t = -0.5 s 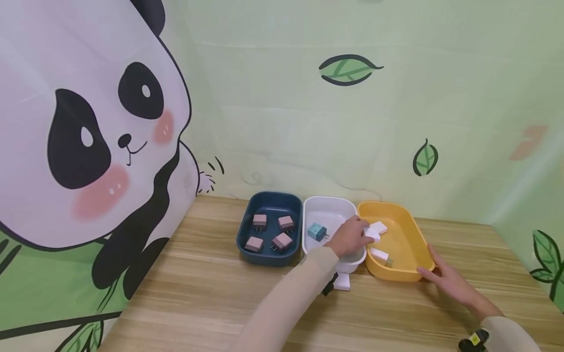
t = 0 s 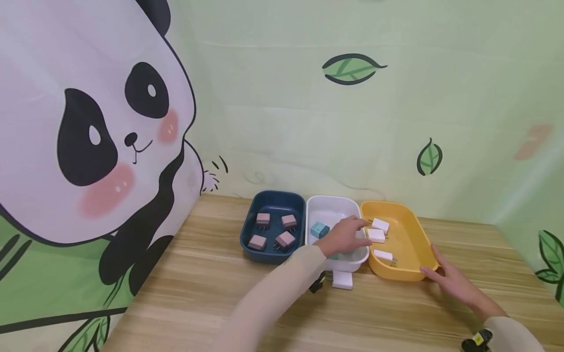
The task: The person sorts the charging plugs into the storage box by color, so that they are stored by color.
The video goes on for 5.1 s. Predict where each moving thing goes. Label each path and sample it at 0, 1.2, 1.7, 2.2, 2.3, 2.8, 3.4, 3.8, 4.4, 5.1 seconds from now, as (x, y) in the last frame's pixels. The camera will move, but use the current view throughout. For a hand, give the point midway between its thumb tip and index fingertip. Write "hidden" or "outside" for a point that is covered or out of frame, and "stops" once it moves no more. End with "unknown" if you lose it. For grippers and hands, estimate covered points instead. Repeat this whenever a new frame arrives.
white charging plug: (343, 280) (343, 280) (343, 280) (343, 280) (343, 281) (346, 283) (348, 285) (346, 290) (345, 296) (354, 290)
left hand: (360, 230) (338, 263) (335, 275) (335, 277) (335, 277) (336, 278) (339, 279) (338, 281) (337, 288) (346, 282)

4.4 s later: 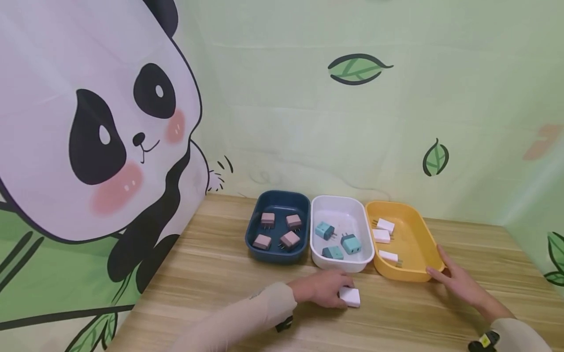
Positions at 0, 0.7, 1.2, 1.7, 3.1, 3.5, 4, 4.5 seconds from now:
white charging plug: (350, 296) (359, 290) (364, 278) (369, 264) (391, 250) (397, 252) (399, 256) (400, 259)
left hand: (342, 288) (351, 282) (356, 271) (361, 258) (381, 244) (386, 247) (388, 250) (387, 251)

